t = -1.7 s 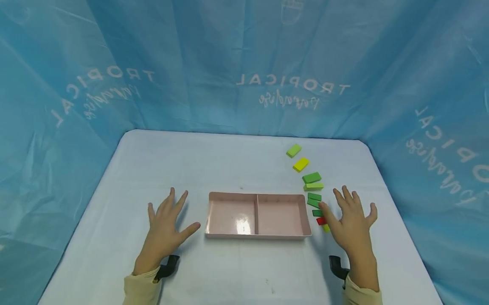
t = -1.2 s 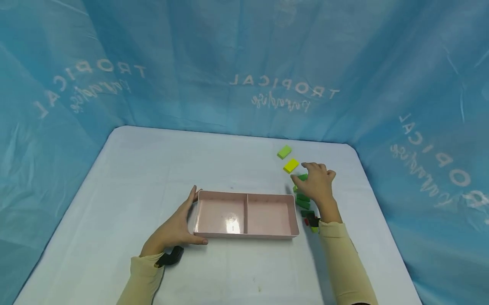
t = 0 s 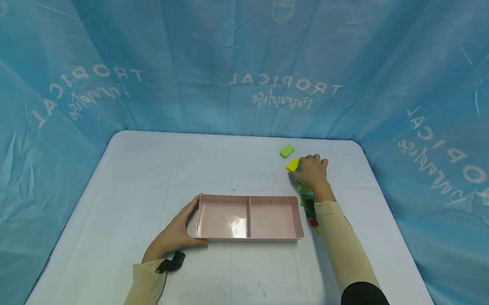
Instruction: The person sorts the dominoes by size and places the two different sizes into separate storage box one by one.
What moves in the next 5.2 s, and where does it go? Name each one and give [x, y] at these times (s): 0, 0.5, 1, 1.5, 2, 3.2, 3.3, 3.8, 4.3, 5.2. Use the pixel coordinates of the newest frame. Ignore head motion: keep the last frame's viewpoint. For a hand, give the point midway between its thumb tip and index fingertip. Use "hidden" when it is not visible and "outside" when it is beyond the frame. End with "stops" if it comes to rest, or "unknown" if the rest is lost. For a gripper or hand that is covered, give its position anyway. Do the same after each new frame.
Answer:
large yellow domino: [293, 165] [293, 166] [292, 166] [289, 168] [282, 175] [280, 193] [279, 195] [269, 201] [254, 204] [229, 209]
right hand: [297, 167] [296, 167] [295, 168] [292, 170] [284, 176] [282, 195] [281, 197] [270, 202] [257, 204] [231, 211]

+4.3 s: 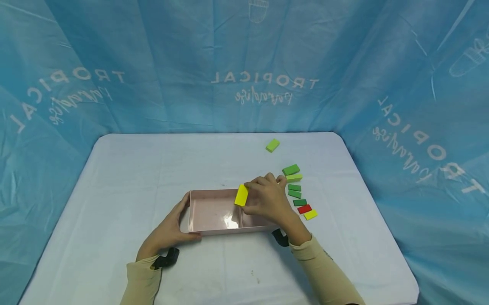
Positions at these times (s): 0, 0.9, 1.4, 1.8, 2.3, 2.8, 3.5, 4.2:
large yellow domino: [241, 195] [217, 202] [207, 209] [204, 212] [199, 216] [196, 217] stops
right hand: [244, 197] [220, 205] [208, 210] [205, 215] [201, 220] [198, 221] stops

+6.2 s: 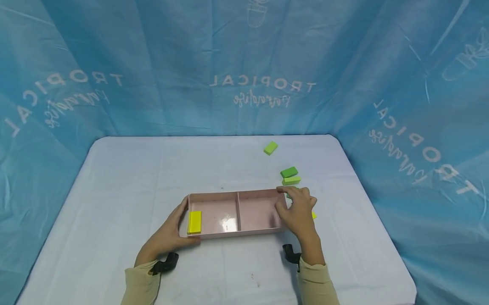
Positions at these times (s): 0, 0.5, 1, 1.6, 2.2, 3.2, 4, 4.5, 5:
large light green domino: [291, 180] [291, 180] [291, 180] [291, 180] [293, 178] [297, 178] [278, 186] [251, 195] [228, 205]
right hand: [278, 195] [290, 190] [299, 181] [297, 181] [294, 181] [299, 179] [280, 188] [253, 197] [229, 206]

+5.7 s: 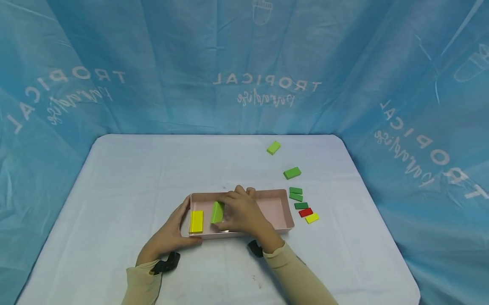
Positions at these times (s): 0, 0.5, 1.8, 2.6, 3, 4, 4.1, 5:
large light green domino: [218, 213] [211, 220] [208, 222] stops
right hand: [215, 214] [209, 222] [205, 224] [204, 224] [204, 225] [260, 194] [266, 191] [291, 179]

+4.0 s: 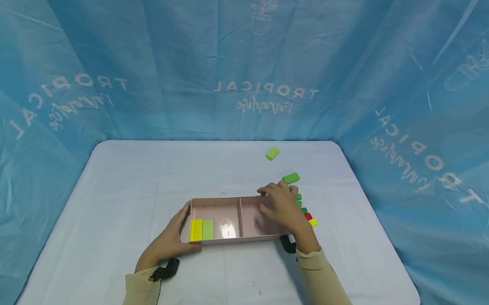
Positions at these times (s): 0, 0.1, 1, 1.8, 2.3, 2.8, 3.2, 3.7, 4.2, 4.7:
large green domino: [291, 178] [291, 178] [291, 178] [291, 178] [290, 178] [290, 178] [289, 176] [287, 180] [283, 184] [268, 192]
right hand: [260, 199] [266, 196] [290, 184] [296, 180] [294, 182] [293, 182] [292, 177] [290, 181] [285, 186] [270, 194]

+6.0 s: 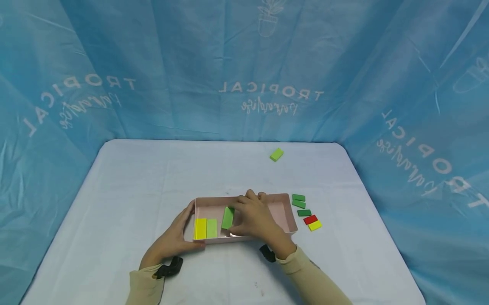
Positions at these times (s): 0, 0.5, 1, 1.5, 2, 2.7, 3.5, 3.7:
large green domino: [228, 218] [223, 224] stops
right hand: [229, 220] [224, 226] [223, 229] [223, 228] [223, 229] [228, 217] [257, 193] [263, 186]

